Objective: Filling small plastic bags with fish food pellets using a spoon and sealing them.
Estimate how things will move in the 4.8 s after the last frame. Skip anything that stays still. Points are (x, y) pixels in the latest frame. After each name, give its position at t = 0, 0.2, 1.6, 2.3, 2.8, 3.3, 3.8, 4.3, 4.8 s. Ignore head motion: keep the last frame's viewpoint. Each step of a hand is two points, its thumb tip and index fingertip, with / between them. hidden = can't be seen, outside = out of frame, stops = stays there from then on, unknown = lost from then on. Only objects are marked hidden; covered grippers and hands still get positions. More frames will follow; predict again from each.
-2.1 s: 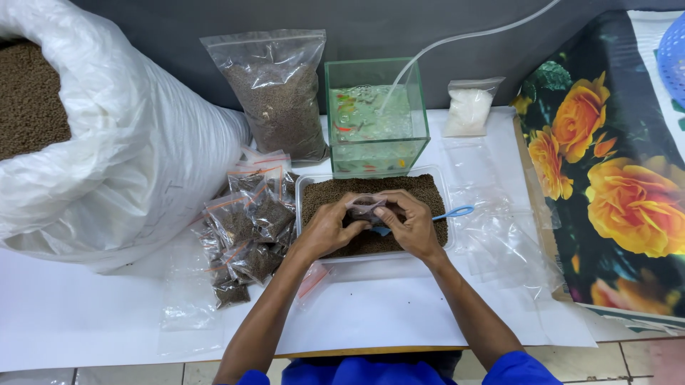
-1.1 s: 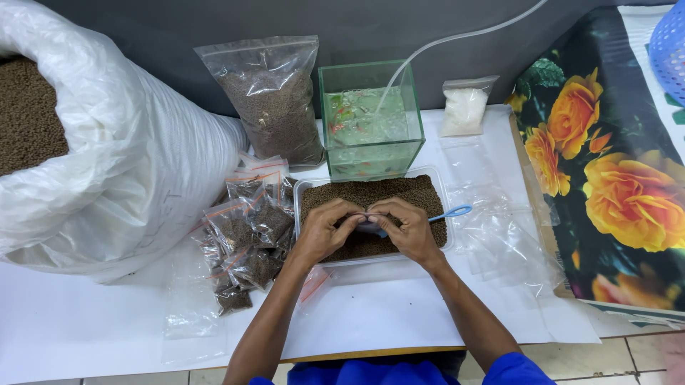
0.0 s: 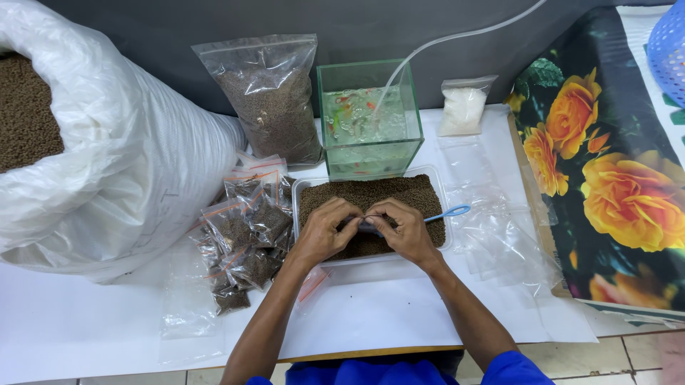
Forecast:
small zip bag of pellets: (365, 222) (365, 221) (364, 217) (230, 273) stops
left hand: (361, 218)/(364, 217) (361, 216)/(363, 215) (352, 209)/(355, 211) (210, 262)/(209, 253) (248, 289)/(248, 286) (316, 300)/(306, 291) (308, 296)/(308, 296) (307, 295)/(307, 292) (311, 301)/(318, 299)
right hand: (371, 213)/(367, 215) (373, 212)/(369, 214) (376, 206)/(370, 205) (245, 260)/(237, 255) (299, 297)/(292, 293) (341, 288)/(338, 283) (336, 293)/(330, 284) (327, 299)/(324, 293) (328, 306)/(322, 297)

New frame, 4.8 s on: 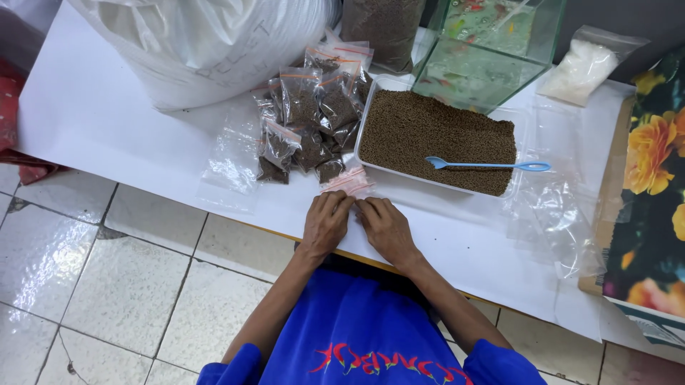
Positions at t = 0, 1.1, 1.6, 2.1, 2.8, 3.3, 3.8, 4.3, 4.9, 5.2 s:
small clear zip bag: hidden hidden hidden hidden (404, 218) (401, 205) (418, 198) (434, 151) (479, 92) (487, 89)
small clear zip bag: hidden hidden hidden (358, 202) (399, 225) (395, 220) (400, 213) (397, 205) stops
left hand: (345, 200)/(353, 201) (340, 196)/(344, 186) (345, 198)/(347, 186) (346, 196)/(346, 187) (385, 221)/(378, 200) (392, 221)/(390, 200) (386, 206)/(388, 193) (440, 172)/(444, 150) (469, 94)/(482, 71) (475, 99)/(490, 74)
right hand: (359, 211)/(356, 201) (350, 193)/(352, 193) (358, 199)/(353, 195) (372, 209)/(369, 209) (426, 218)/(415, 214) (432, 213)/(425, 212) (450, 210)/(445, 205) (457, 171)/(459, 162) (480, 100)/(475, 90) (478, 102)/(482, 91)

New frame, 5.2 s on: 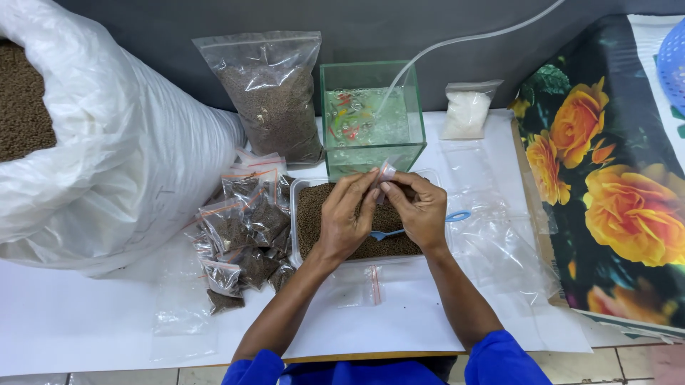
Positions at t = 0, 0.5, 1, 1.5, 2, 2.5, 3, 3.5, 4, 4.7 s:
small clear zip bag: (384, 176) (395, 171) (392, 175) (381, 181) (379, 176) (381, 164) (371, 174) (385, 180) (395, 209) (376, 195)
left hand: (376, 191)/(379, 169) (381, 186)/(385, 168) (387, 190)/(384, 172) (373, 184)/(383, 171) (373, 184)/(380, 168) (367, 199)/(387, 172) (376, 200)/(390, 171) (372, 200)/(389, 172) (391, 228)/(407, 179) (384, 212)/(386, 167)
right hand: (384, 185)/(383, 175) (390, 188)/(390, 182) (387, 191)/(392, 182) (384, 189)/(385, 181) (392, 186)/(384, 180) (385, 187)/(389, 176) (394, 191)/(394, 176) (394, 182)/(388, 168) (397, 204)/(405, 147) (368, 218)/(375, 192)

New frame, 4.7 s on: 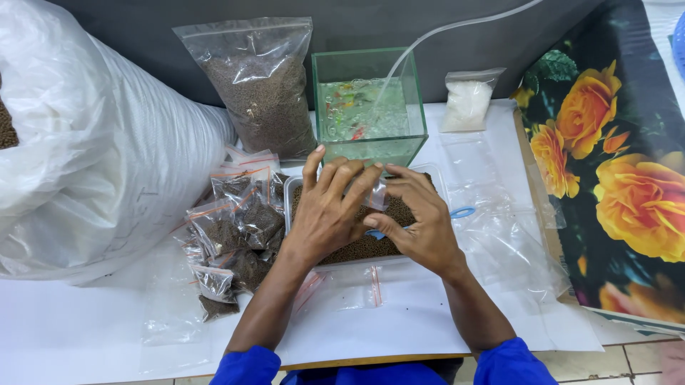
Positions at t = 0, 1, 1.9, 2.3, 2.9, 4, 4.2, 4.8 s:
small clear zip bag: (375, 195) (376, 184) (380, 194) (365, 193) (341, 198) (340, 198) (345, 203) (342, 205)
blue plastic spoon: (454, 214) (454, 214) (454, 214) (454, 214) (419, 224) (413, 220) (428, 209) (427, 197)
left hand: (383, 212)/(385, 165) (379, 222)/(370, 154) (375, 207)/(387, 164) (376, 210)/(378, 167) (352, 212)/(348, 173) (352, 214)/(350, 174) (355, 222)/(356, 182) (354, 224)/(355, 186)
right hand: (367, 220)/(374, 192) (385, 197)/(380, 198) (374, 210)/(371, 209) (379, 212)/(366, 200) (407, 224)/(406, 220) (407, 220)/(404, 223) (427, 209)/(421, 209) (425, 198)/(423, 195)

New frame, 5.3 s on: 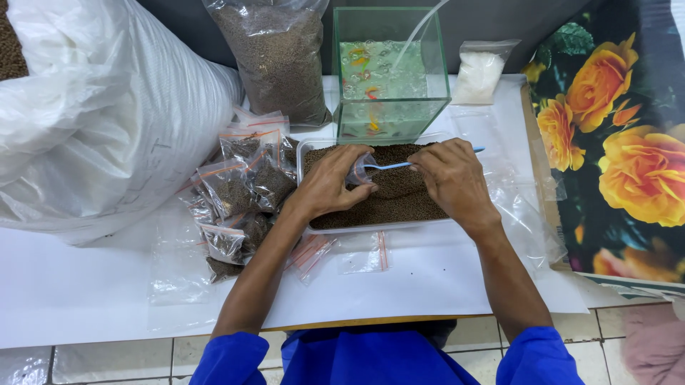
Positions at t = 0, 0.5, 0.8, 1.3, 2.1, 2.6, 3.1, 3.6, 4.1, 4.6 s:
blue plastic spoon: (422, 161) (422, 165) (418, 166) (443, 173) (440, 172) (418, 156) (440, 174) (430, 182) (419, 155) (434, 169)
right hand: (411, 164)/(410, 161) (410, 167)/(409, 165) (404, 170)/(402, 167) (440, 175)/(435, 177) (431, 173)/(428, 173) (404, 160)/(402, 155) (431, 178)/(426, 180) (425, 183)/(419, 184) (404, 157)/(401, 154) (426, 173)/(422, 176)

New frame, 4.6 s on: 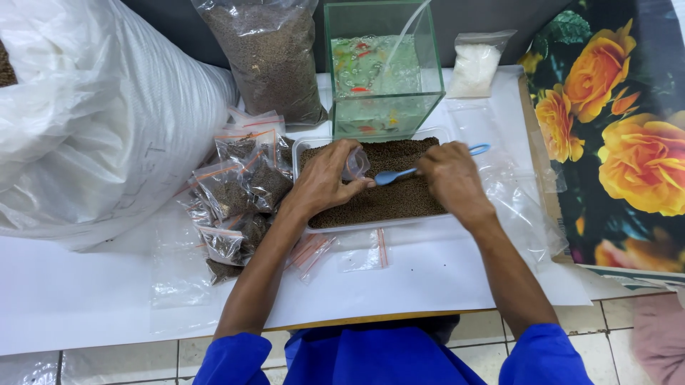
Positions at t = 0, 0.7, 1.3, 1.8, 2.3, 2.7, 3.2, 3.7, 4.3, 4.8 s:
blue plastic spoon: (431, 165) (435, 157) (453, 156) (422, 179) (420, 153) (456, 155) (416, 181) (425, 157) (431, 177) (441, 172)
right hand: (424, 169)/(419, 172) (426, 158)/(422, 155) (440, 158)/(439, 159) (416, 181)/(407, 179) (410, 154)/(405, 151) (446, 163)/(443, 162) (410, 183)/(402, 184) (418, 159)/(414, 157) (424, 181)/(419, 185) (434, 173)/(426, 172)

